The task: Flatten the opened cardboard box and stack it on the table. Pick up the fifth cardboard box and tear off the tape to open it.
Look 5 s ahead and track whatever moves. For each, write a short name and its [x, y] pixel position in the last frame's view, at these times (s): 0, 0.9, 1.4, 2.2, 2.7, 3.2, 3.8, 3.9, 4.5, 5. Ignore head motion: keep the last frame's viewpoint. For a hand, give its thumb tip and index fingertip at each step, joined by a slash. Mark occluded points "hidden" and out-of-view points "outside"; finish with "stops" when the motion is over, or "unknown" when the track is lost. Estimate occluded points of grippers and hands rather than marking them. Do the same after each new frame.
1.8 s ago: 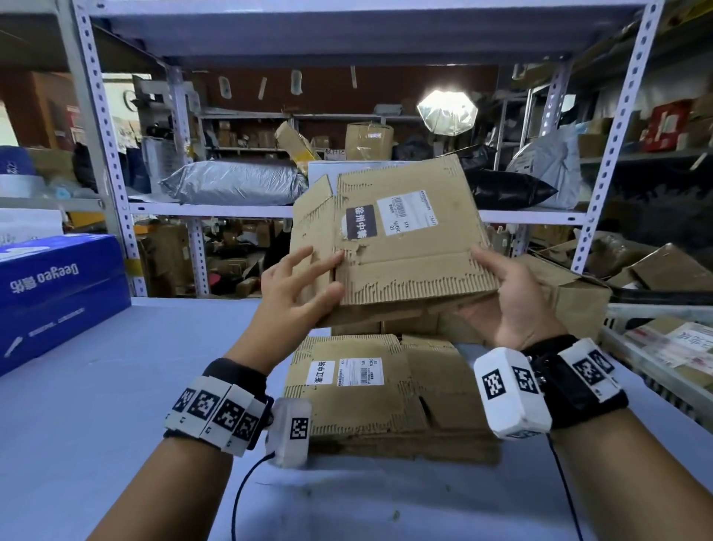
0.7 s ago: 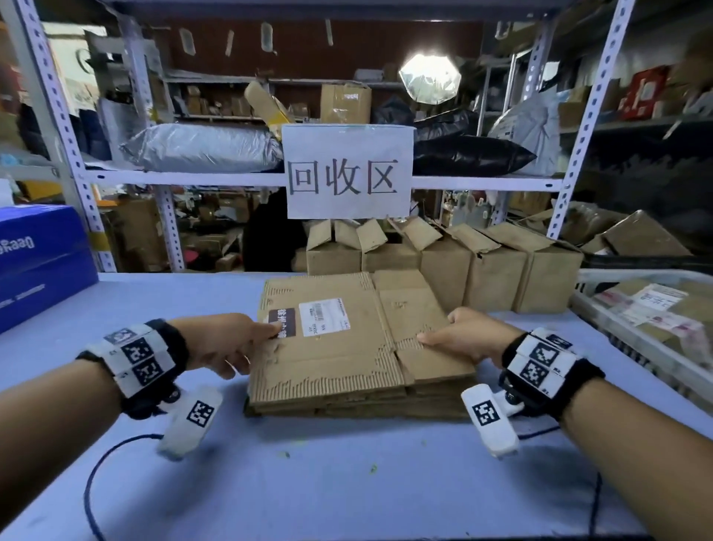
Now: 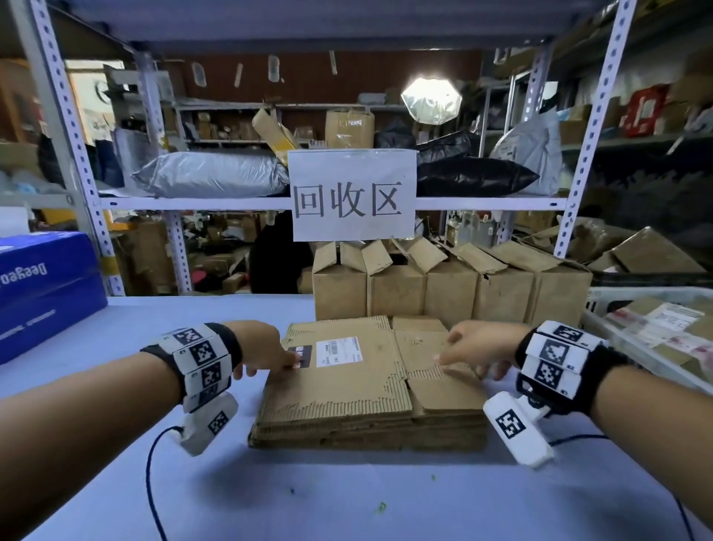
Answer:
small plain brown cardboard box: [340, 288] [335, 281] [315, 262] [327, 243] [349, 273] [364, 314] [369, 316] [375, 305] [369, 285] [366, 276]
left hand: [298, 353]/[263, 365] [331, 263]/[317, 276] unknown
right hand: [430, 359]/[448, 357] [340, 266]/[359, 264] [352, 234]/[355, 239] [371, 204]/[369, 213] [428, 262]/[412, 256] [431, 266]/[415, 246] [399, 293]/[456, 241] [400, 295]/[466, 242] [454, 290]/[448, 245] [466, 261]/[440, 246]

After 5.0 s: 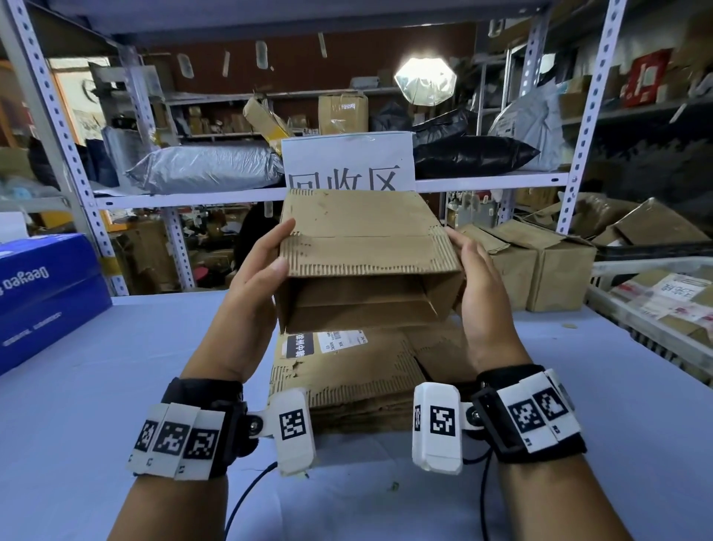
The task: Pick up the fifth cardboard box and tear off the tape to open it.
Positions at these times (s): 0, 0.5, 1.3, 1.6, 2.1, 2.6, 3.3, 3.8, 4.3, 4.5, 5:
small plain brown cardboard box: [368, 259] [354, 229] [385, 249] [366, 244] [342, 266] [361, 283] [373, 283] [370, 282] [364, 278] [361, 275] [348, 275]
strip of clear packing tape: hidden hidden hidden [440, 247] [380, 268] [398, 271] [410, 269] [399, 269] [416, 263] [403, 257] [409, 268]
left hand: [285, 262]/[296, 223] [253, 252]/[245, 220] [277, 250]/[242, 224] [260, 241]/[251, 235] [282, 251]/[268, 257] [321, 277]/[321, 272] [340, 277]/[339, 267] [338, 274]/[331, 265] [332, 266]/[321, 252] [328, 266]/[317, 254] [303, 266]/[295, 258]
right hand: [468, 240]/[441, 226] [425, 278]/[432, 233] [452, 284]/[447, 274] [450, 272]/[456, 255] [407, 244]/[400, 239] [390, 264]/[424, 248] [399, 259]/[441, 244] [391, 258]/[434, 241] [421, 239]/[427, 239] [397, 244]/[419, 236] [399, 257]/[422, 212]

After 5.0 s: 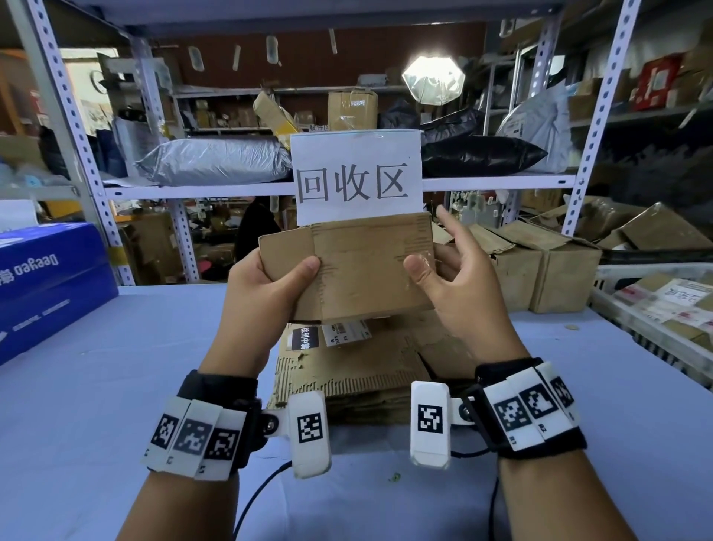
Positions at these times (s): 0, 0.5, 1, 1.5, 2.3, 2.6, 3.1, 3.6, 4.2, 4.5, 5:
small plain brown cardboard box: [356, 269] [347, 271] [350, 272] [344, 281] [347, 270] [348, 270] [349, 272] [351, 272] [356, 277] [356, 279] [364, 275]
strip of clear packing tape: [417, 263] [399, 267] [430, 248] [427, 264] [401, 270] [388, 274] [387, 276] [395, 279] [401, 278] [407, 284] [408, 274]
left hand: [312, 259]/[304, 250] [301, 255]/[294, 248] [299, 255]/[289, 249] [291, 262]/[262, 241] [365, 328]/[331, 224] [365, 328]/[327, 223] [364, 330]/[323, 225] [367, 327]/[324, 223] [376, 337]/[330, 222] [374, 335]/[329, 225] [374, 330]/[324, 217]
right hand: [407, 252]/[431, 209] [390, 286]/[392, 268] [440, 240]/[436, 236] [438, 252]/[428, 250] [409, 257]/[429, 248] [393, 268]/[389, 258] [385, 277]/[383, 273] [399, 267]/[397, 283] [401, 269]/[404, 292] [408, 278]/[405, 285] [410, 270]/[423, 272]

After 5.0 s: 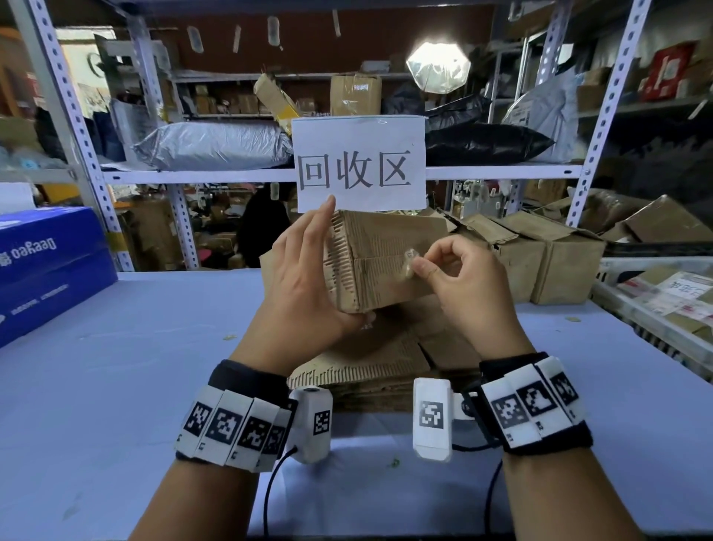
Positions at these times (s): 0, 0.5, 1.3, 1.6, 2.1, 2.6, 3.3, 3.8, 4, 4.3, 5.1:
strip of clear packing tape: [410, 261] [400, 265] [410, 266] [415, 265] [413, 266] [420, 265] [413, 265] [423, 266] [431, 266] [432, 261] [424, 261]
left hand: [375, 316]/[326, 201] [376, 321]/[328, 205] [383, 334]/[343, 210] [385, 329]/[344, 209] [384, 328]/[339, 208] [373, 319]/[331, 202] [369, 320]/[324, 202] [375, 326]/[333, 204] [379, 327]/[338, 206] [369, 319]/[333, 204] [366, 317]/[324, 198]
right hand: [413, 257]/[425, 260] [404, 268]/[401, 264] [419, 253]/[415, 262] [423, 254]/[418, 260] [411, 256]/[417, 269] [424, 259]/[425, 253] [407, 268]/[418, 261] [429, 256]/[425, 263] [437, 250]/[451, 252] [444, 246]/[442, 249] [417, 275]/[419, 248]

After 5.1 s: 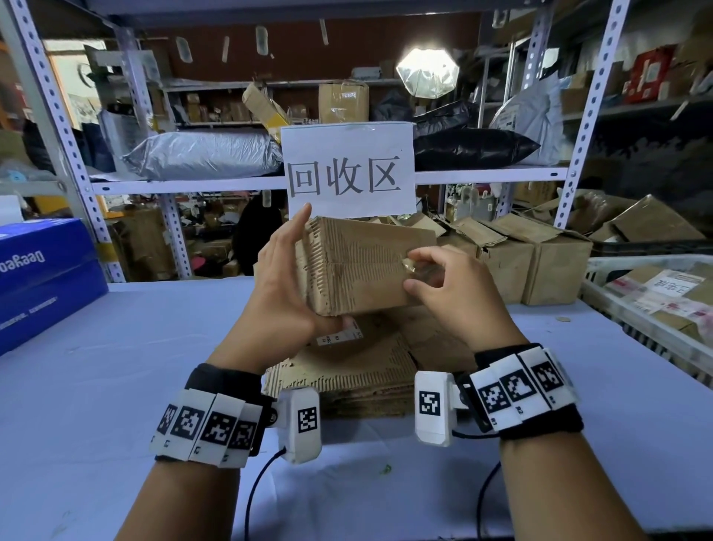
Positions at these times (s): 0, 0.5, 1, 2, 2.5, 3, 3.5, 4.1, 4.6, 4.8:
small plain brown cardboard box: [354, 265] [357, 269] [358, 271] [359, 269] [356, 264] [356, 259] [344, 267] [333, 269] stops
strip of clear packing tape: [412, 267] [414, 263] [421, 269] [436, 272] [433, 264] [442, 254] [428, 249] [417, 256] stops
left hand: [354, 324]/[309, 207] [352, 327]/[305, 208] [349, 329]/[308, 213] [357, 329]/[318, 215] [349, 321]/[307, 209] [329, 310]/[287, 208] [327, 305]/[319, 210] [370, 312]/[360, 210] [372, 314]/[363, 215] [370, 313]/[357, 209]
right hand: [406, 280]/[406, 254] [417, 257]/[416, 266] [420, 259]/[431, 258] [441, 259]/[438, 263] [456, 244]/[437, 265] [449, 250]/[437, 254] [441, 241]/[416, 250] [426, 245]/[409, 247] [426, 256]/[415, 247] [444, 234]/[410, 245]

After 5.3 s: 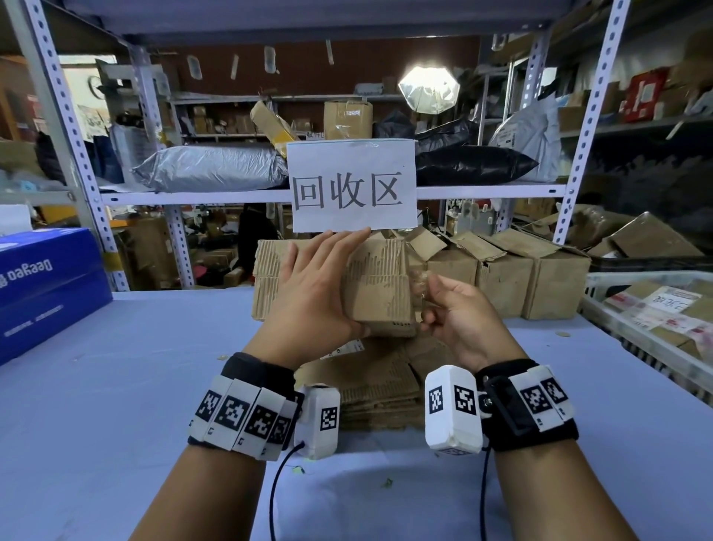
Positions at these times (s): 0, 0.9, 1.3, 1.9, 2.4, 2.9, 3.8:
small plain brown cardboard box: [340, 284] [338, 285] [342, 283] [340, 281] [328, 267] [323, 227] [368, 229]
strip of clear packing tape: [421, 283] [451, 295] [488, 315] [484, 333] stops
left hand: [375, 329]/[364, 228] [375, 330]/[366, 236] [378, 330]/[376, 235] [377, 326]/[374, 230] [363, 315]/[345, 211] [275, 244]/[260, 207] [290, 269]/[288, 231]
right hand: [426, 275]/[409, 283] [454, 291]/[445, 285] [483, 303]/[491, 307] [483, 286]/[494, 299] [374, 315]/[379, 218] [382, 282]/[404, 160] [448, 204]/[435, 183]

